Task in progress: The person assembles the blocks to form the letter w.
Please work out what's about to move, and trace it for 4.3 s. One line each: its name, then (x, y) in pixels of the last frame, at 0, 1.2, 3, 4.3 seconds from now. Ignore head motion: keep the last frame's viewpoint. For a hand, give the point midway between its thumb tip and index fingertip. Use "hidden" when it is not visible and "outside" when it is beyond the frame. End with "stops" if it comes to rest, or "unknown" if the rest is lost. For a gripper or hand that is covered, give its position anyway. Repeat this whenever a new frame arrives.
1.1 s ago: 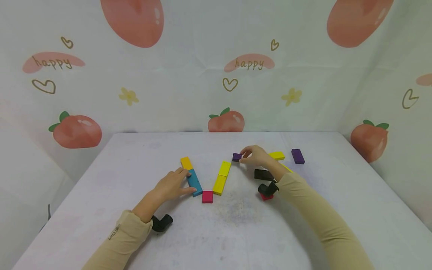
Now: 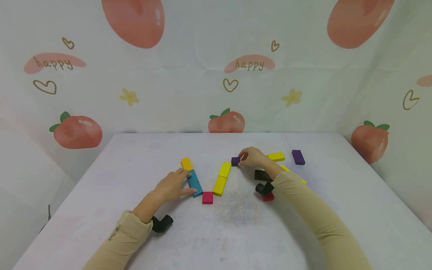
right hand: (237, 162) (237, 162) (264, 177) (261, 174)

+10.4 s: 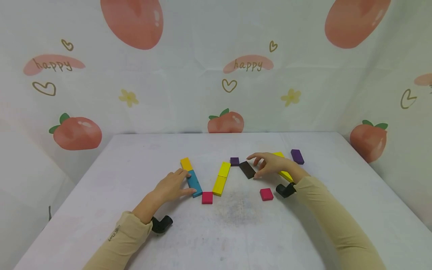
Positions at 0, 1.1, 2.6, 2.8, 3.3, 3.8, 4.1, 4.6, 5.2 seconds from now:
short yellow rectangular block: (278, 154) (274, 157) (272, 156) (271, 157) (267, 164) (264, 168) (263, 171) (260, 174) (258, 176)
right hand: (250, 169) (277, 157) (273, 158) (271, 159) (267, 165) (263, 171) (263, 173) (261, 177) (259, 180)

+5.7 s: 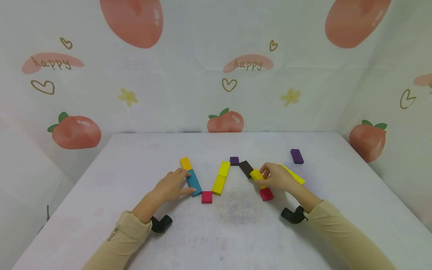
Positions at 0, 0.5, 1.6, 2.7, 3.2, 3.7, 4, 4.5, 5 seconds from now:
right hand: (258, 180) (258, 182) (256, 184) (259, 185) (260, 185) (268, 192) (268, 198) stops

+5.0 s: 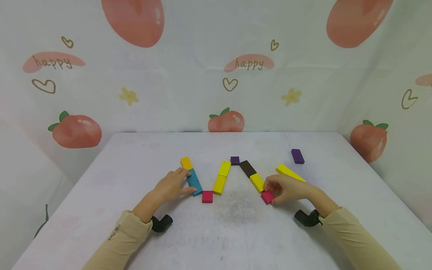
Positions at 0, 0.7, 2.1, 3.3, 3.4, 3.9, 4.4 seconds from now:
right hand: (269, 199) (274, 197) (276, 194) (274, 194) (274, 194) (275, 195) (282, 184)

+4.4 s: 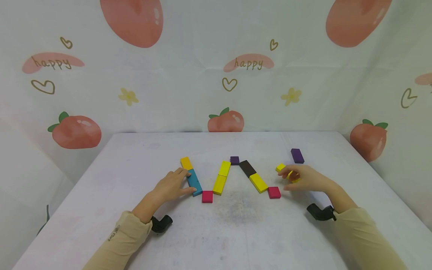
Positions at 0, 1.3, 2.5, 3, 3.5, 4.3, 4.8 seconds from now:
right hand: (281, 184) (287, 175) (280, 172) (279, 171) (280, 172) (279, 175) (280, 176)

